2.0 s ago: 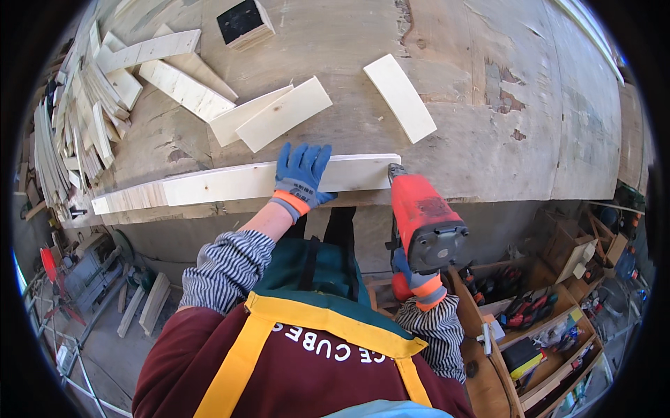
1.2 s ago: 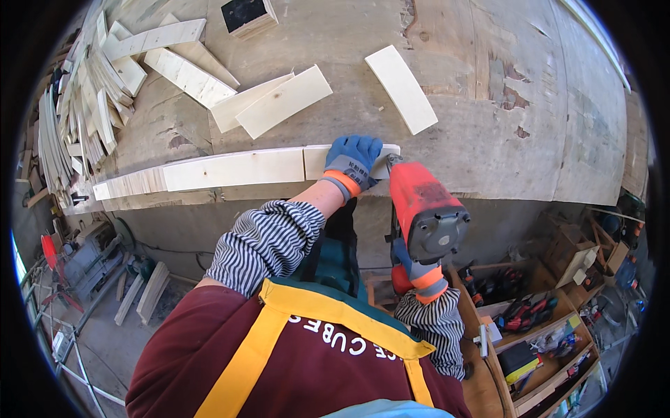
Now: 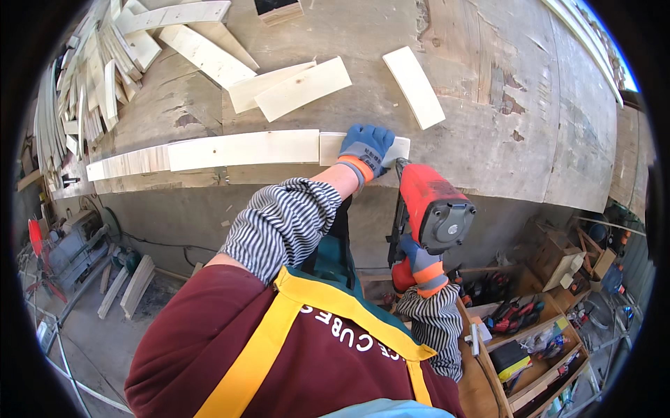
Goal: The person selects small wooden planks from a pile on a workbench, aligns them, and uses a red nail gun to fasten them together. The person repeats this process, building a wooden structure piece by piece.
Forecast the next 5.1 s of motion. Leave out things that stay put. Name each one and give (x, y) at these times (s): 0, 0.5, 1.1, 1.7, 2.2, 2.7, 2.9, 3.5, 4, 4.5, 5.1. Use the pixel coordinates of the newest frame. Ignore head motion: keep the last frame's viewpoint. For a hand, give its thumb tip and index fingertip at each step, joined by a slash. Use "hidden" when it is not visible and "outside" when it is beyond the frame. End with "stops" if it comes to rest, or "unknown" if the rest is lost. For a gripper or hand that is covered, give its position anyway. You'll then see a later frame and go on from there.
red nail gun: (430, 204) (427, 206) (388, 186) (384, 199) (378, 199) (352, 185) (351, 198) (348, 199) (310, 188) (280, 196) (263, 193)
long laminated wooden beam: (239, 149) (230, 150) (226, 149) (222, 149) (222, 149) (217, 150) (216, 149) (198, 152) (201, 152) (200, 153) (194, 151)
left hand: (385, 167)/(386, 138) (335, 164)/(336, 130) (337, 164)/(341, 131) (321, 169)/(320, 121) (308, 159)/(306, 131) (311, 157)/(309, 134) (314, 158)/(311, 136) (249, 163)/(246, 126) (248, 158)/(248, 133) (251, 165)/(249, 134) (209, 164)/(207, 130)
right hand: (400, 238)/(401, 233) (397, 238)/(394, 241) (361, 227)/(361, 228) (355, 234)/(354, 238) (349, 232)/(351, 232) (324, 220)/(325, 219) (322, 234)/(324, 232) (319, 235)/(317, 240) (278, 223)/(278, 228) (254, 233)/(257, 230) (244, 227)/(245, 231)

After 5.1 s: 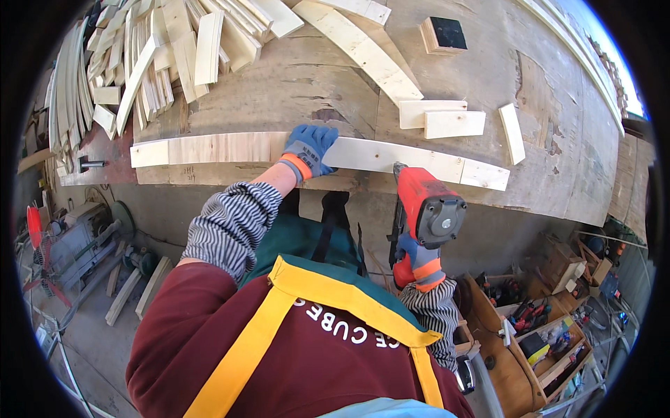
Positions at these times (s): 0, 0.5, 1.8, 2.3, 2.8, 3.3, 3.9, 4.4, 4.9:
red nail gun: (426, 205) (388, 191) (377, 206) (376, 208) (376, 206) (375, 204) (374, 203) (339, 208) (327, 207)
long laminated wooden beam: (314, 149) (300, 149) (294, 149) (294, 151) (294, 150) (296, 148) stops
left hand: (333, 166)/(334, 130) (337, 168)/(341, 137) (315, 171)/(317, 121) (294, 166)/(297, 133) (292, 165)/(293, 132) (292, 168)/(293, 128) (292, 165)/(292, 130) stops
right hand: (401, 235)/(399, 238) (357, 221)/(358, 223) (346, 239)/(345, 244) (345, 238)/(344, 244) (348, 238)/(346, 248) (348, 235)/(348, 242) (347, 235)/(345, 240) (316, 243)/(319, 239) (305, 236)/(308, 233)

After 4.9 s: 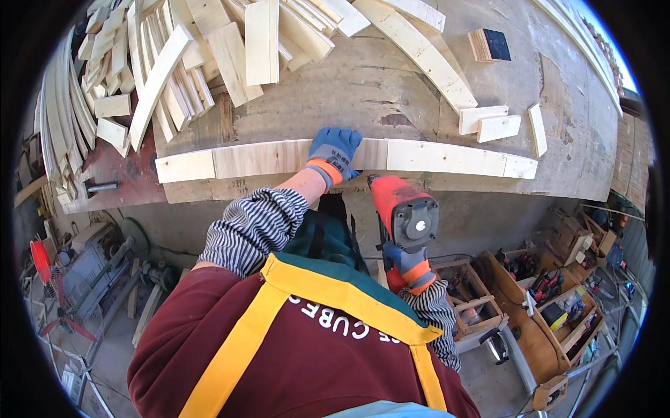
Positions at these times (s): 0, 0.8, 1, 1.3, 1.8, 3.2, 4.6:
red nail gun: (403, 211) (417, 191) (416, 205) (401, 202) (384, 205) (337, 183) (347, 201)
long laminated wooden beam: (362, 154) (361, 152) (360, 152) (358, 152) (340, 153) (313, 152) (298, 156)
left hand: (356, 170)/(353, 138) (359, 170)/(356, 139) (359, 170)/(356, 140) (356, 172)/(355, 131) (316, 173)/(313, 139) (293, 175)/(292, 138) (249, 179)/(248, 149)
right hand: (385, 242)/(385, 238) (394, 226)/(393, 227) (387, 242)/(388, 246) (376, 235)/(376, 239) (362, 244)/(362, 251) (319, 226)/(321, 233) (318, 240)/(318, 238)

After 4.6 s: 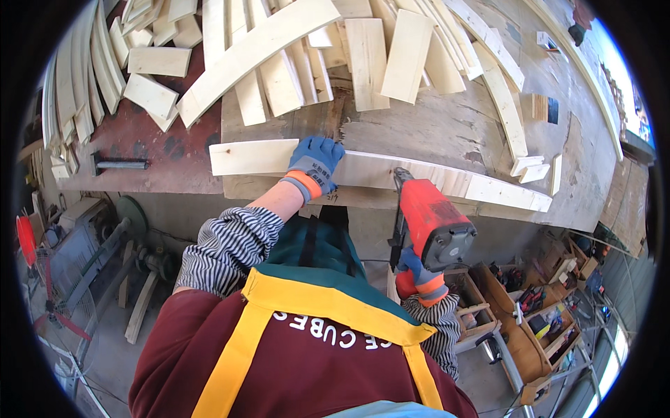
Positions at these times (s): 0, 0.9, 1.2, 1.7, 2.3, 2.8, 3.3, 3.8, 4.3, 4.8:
red nail gun: (432, 222) (379, 225) (383, 224) (378, 226) (381, 227) (380, 224) (386, 225) (353, 208) (330, 211) (279, 223)
long laminated wooden beam: (393, 172) (386, 170) (383, 167) (379, 167) (366, 165) (364, 164) (380, 167) (380, 168) (385, 166) (353, 167)
left hand: (333, 184)/(336, 152) (336, 177)/(340, 148) (339, 173)/(344, 145) (273, 176)/(267, 134) (292, 170)/(295, 136) (297, 163)/(302, 140) (294, 176)/(296, 141) (293, 174)/(294, 140) (298, 169)/(301, 138) (258, 174)/(254, 130)
right hand: (403, 253)/(400, 251) (362, 262)/(362, 250) (368, 261)/(366, 251) (369, 256)/(370, 265) (375, 256)/(376, 266) (379, 267)/(382, 268) (375, 258)/(376, 261) (348, 243)/(350, 241) (339, 239)/(339, 239) (312, 252)/(306, 231)

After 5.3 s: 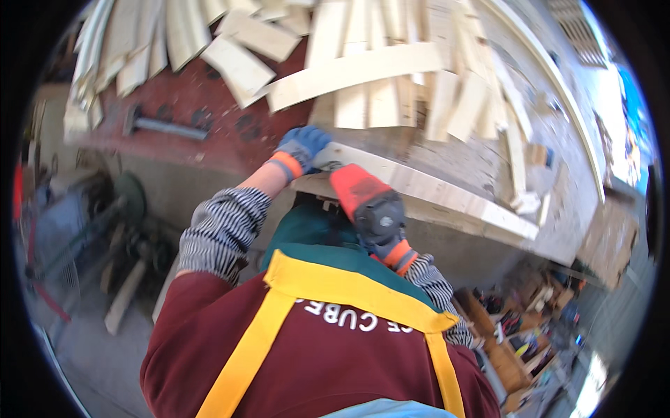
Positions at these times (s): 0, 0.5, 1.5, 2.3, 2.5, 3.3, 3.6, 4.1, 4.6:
red nail gun: (366, 204) (422, 246) (464, 277) (534, 254) (537, 235) (551, 228) stops
long laminated wooden beam: (419, 184) (444, 189) (458, 194) (472, 206) (474, 208) (503, 223) (489, 222) (487, 223) (489, 212)
left hand: (320, 159)/(328, 140) (334, 174)/(345, 138) (361, 188)/(386, 161) (464, 218)/(475, 195) (462, 220)/(471, 194) (484, 232)/(489, 207) (479, 229)/(481, 208) (477, 230)/(480, 211) (486, 220)/(485, 205)
right hand: (359, 242)/(356, 221) (404, 268)/(416, 246) (448, 287)/(451, 281) (526, 263)/(528, 261) (531, 248)/(536, 245) (521, 224)/(526, 215) (506, 221)/(505, 218) (504, 224)/(503, 221) (521, 230)/(528, 221)

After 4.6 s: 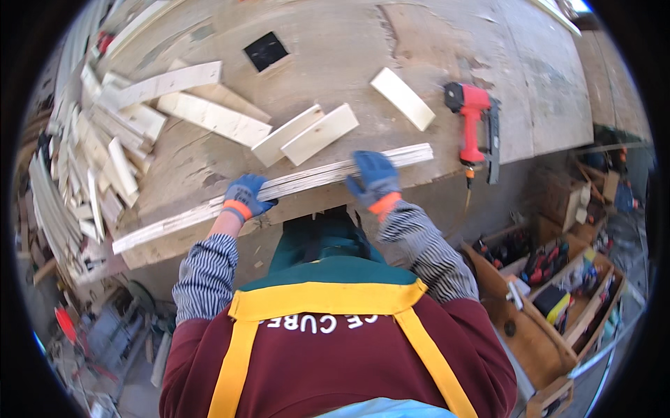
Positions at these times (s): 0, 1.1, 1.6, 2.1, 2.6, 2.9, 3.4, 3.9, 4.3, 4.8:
long laminated wooden beam: (283, 187) (223, 215) (265, 182) (276, 179) (276, 179) (276, 179) (284, 173) (291, 180) (274, 181) (279, 175)
long thin wooden plank: (215, 118) (215, 118) (249, 113) (326, 167) (344, 172) (354, 166) (353, 158) (363, 169) (355, 165) (359, 158)
short pale wooden plank: (319, 134) (243, 61) (246, 76) stops
short pale wooden plank: (286, 136) (218, 50) (235, 45) stops
left hand: (274, 203)/(265, 185) (254, 223)/(255, 194) (246, 203)/(244, 177) (262, 182)/(227, 158) (283, 190)/(265, 175) (292, 189)/(276, 176) (300, 194)/(294, 158) (297, 193)/(300, 161) (296, 189)/(301, 153) (303, 181)/(298, 146)
right hand: (349, 179)/(357, 155) (233, 84)/(246, 40) (297, 136)/(287, 103) (416, 188)/(390, 164) (431, 143)/(431, 137) (411, 154)/(429, 143) (407, 143)/(421, 131) (423, 159)/(432, 144) (415, 121)/(427, 107) (419, 113)/(436, 91)

